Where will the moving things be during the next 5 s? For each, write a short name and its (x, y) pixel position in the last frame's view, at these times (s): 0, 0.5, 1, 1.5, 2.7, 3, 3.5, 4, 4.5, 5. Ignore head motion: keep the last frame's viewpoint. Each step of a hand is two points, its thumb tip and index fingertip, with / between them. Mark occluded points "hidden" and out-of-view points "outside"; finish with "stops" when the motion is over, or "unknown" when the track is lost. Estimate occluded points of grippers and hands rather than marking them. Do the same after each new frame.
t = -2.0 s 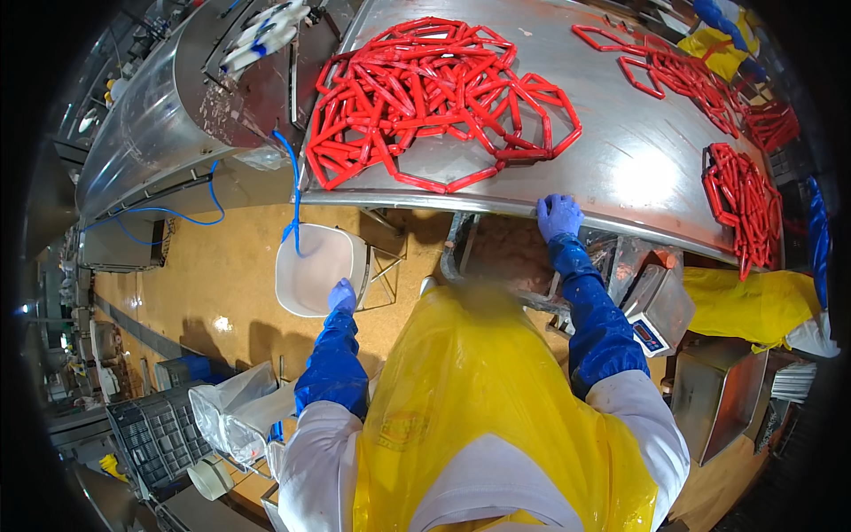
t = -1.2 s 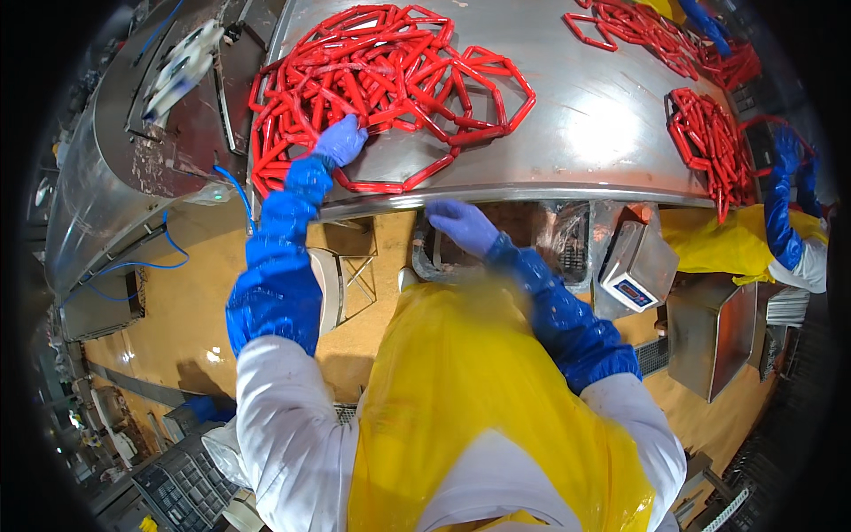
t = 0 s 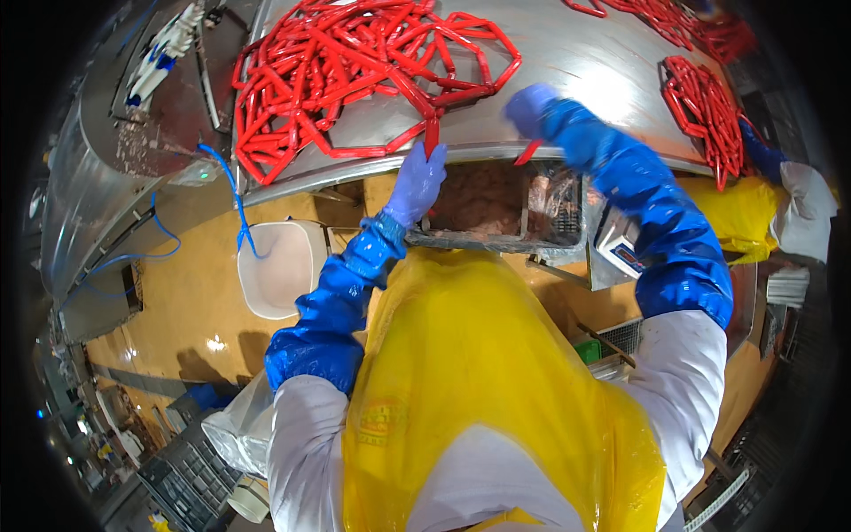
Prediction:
large tangled pile of red sausage links: (352, 73) (339, 86) (345, 76) (336, 76) (330, 77) (340, 63) (349, 66) (337, 69) stops
short limp strand of red sausage casing: (529, 150) (546, 120) stops
left hand: (438, 150)/(438, 158) (461, 205)/(455, 188) (464, 211)/(465, 202) (441, 239)/(438, 240) (399, 108)/(408, 106) (459, 63)/(474, 55) (325, 24)/(337, 14) (390, 81)/(401, 83) (405, 105)/(415, 109) (419, 125)/(409, 124)
right hand: (518, 128)/(518, 124) (446, 155)/(439, 164) (482, 207)/(475, 200) (532, 208)/(528, 195) (582, 127)/(566, 106) (676, 200)/(663, 174) (617, 139)/(610, 134) (411, 65)/(404, 79) (403, 76)/(398, 89) (424, 130)/(430, 139)

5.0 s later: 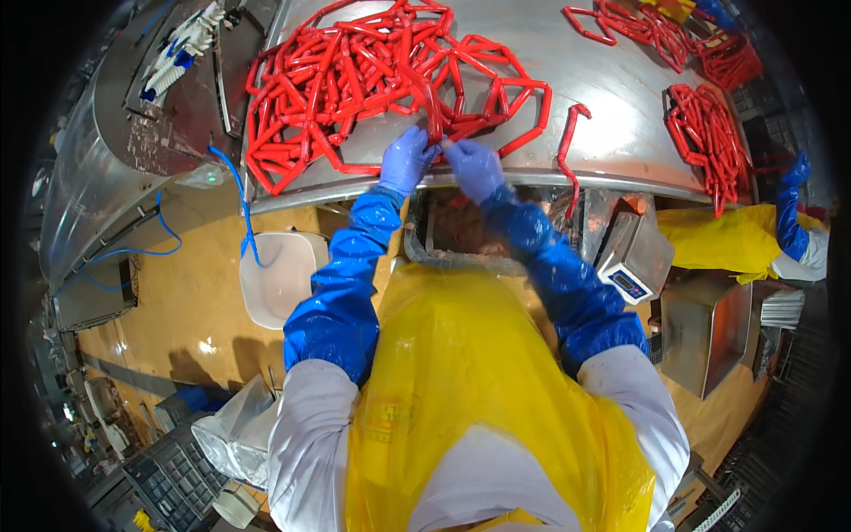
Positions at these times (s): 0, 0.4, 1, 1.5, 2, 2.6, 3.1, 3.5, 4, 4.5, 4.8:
left hand: (435, 144)/(425, 142) (429, 143)/(444, 150) (430, 135)/(428, 123) (418, 129)/(422, 122) (433, 140)/(435, 140) (439, 151)/(439, 141) (439, 150)/(442, 141) (381, 136)/(384, 122) (496, 197)/(496, 177) (457, 202)/(456, 196) (442, 214)/(433, 208)
right hand: (441, 150)/(445, 159) (445, 140)/(430, 137) (443, 129)/(440, 136) (440, 124)/(442, 120) (438, 150)/(445, 146) (437, 148)/(441, 152) (451, 144)/(451, 147) (466, 144)/(463, 147) (537, 135)/(533, 135) (461, 200)/(457, 195) (475, 239)/(467, 230)

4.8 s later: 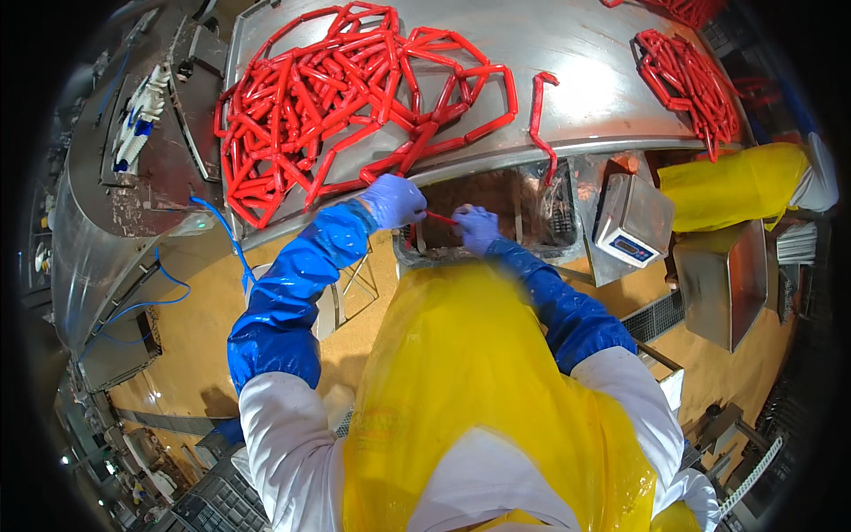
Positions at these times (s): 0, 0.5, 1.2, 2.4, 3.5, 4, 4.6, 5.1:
small coil of red sausage links: hidden (458, 76) (568, 170) (648, 211) stops
left hand: (421, 214)/(412, 209) outside (479, 199)/(492, 207) (624, 208)/(614, 210) (433, 234)/(436, 223) (378, 132)/(367, 133) (391, 63)/(377, 60) (468, 174)/(470, 147)
right hand: (465, 231)/(455, 223) outside (632, 96)/(610, 94) (669, 222)/(666, 226) (403, 173)/(408, 190) (482, 121)/(469, 135) (517, 175)/(506, 188) (472, 123)/(475, 138)

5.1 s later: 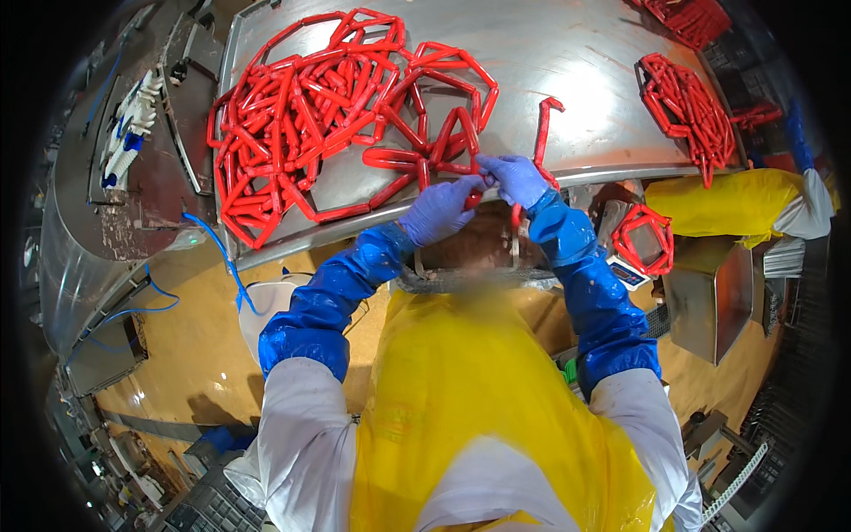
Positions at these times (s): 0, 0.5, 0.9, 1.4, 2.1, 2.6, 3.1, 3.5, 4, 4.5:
large tangled pile of red sausage links: (319, 120) (315, 126) (321, 117) (317, 121) (335, 113) (361, 112) (376, 122) (386, 119) (329, 121) (270, 137)
left hand: (474, 210)/(478, 183) (380, 179)/(381, 165) (293, 114)/(295, 118) (449, 196)/(438, 187) (441, 154)/(445, 169) (459, 167)/(459, 155) (428, 178)/(428, 188) (432, 182)/(430, 182) (411, 187)/(416, 185) (284, 202)/(273, 199)
right hand: (480, 158)/(481, 172) (587, 72)/(583, 80) outside/(558, 10) (511, 132)/(499, 137) (476, 245)/(482, 240) (459, 178)/(456, 153) (448, 245)/(446, 240) (438, 211)/(436, 212) (476, 149)/(468, 150) (316, 61)/(315, 54)

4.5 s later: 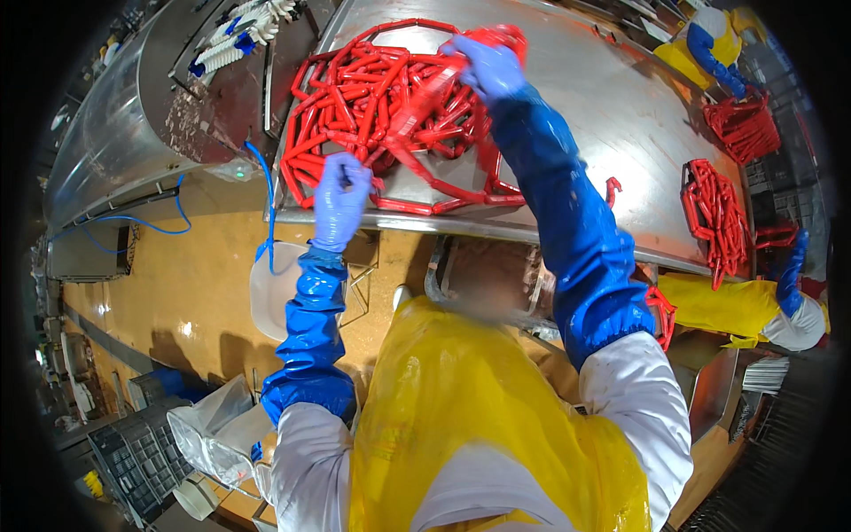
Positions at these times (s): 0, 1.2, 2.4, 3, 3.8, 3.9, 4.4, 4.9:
large tangled pile of red sausage links: (392, 106) (548, 89) (618, 104) stops
short limp strand of red sausage casing: (612, 193) (633, 231) (458, 235) (555, 276) (464, 278) (392, 320) hidden hidden
left hand: (368, 172)/(359, 165) (574, 103)/(553, 95) (268, 172)/(265, 170) (550, 280)/(560, 263) (468, 303)/(465, 285) (410, 337)/(409, 324) (280, 440)/(273, 454) (312, 283)/(320, 285)
right hand: (451, 62)/(450, 56) (627, 246)/(622, 233) (493, 260)/(495, 276) (563, 269)/(557, 267) (483, 280)/(473, 271) (469, 278)/(460, 272) (472, 275)/(471, 267) (439, 275)/(439, 269)

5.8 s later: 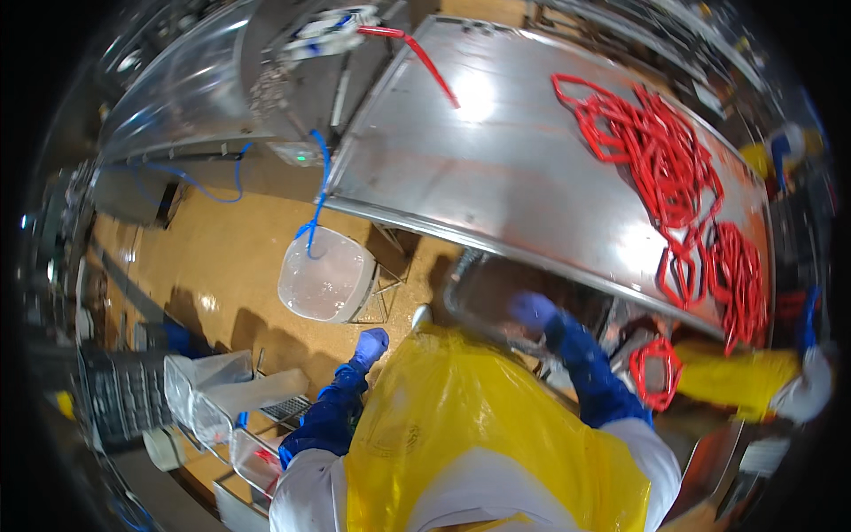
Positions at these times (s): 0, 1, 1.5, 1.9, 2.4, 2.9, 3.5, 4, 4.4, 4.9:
long looping chain of red sausage links: (419, 56) (432, 103) (408, 124) (440, 141) (449, 137) (452, 130) (477, 161) (488, 162) (483, 155) (462, 144)
left hand: (386, 341)/(385, 340) (358, 368)/(355, 371) (435, 260)/(428, 233) (478, 274)/(483, 262) (518, 266)/(516, 256) (486, 127)/(485, 137) (480, 220)/(473, 180) (520, 257)/(515, 252) (525, 245)/(518, 255) (530, 249)/(526, 261)
right hand: (508, 312)/(510, 310) (447, 127)/(449, 121) (462, 189)/(461, 185) (520, 281)/(519, 275) (505, 268)/(506, 259) (612, 228)/(599, 230) (579, 261)/(571, 262) (554, 259)/(546, 258) (537, 239)/(529, 247) (512, 275)/(513, 273)

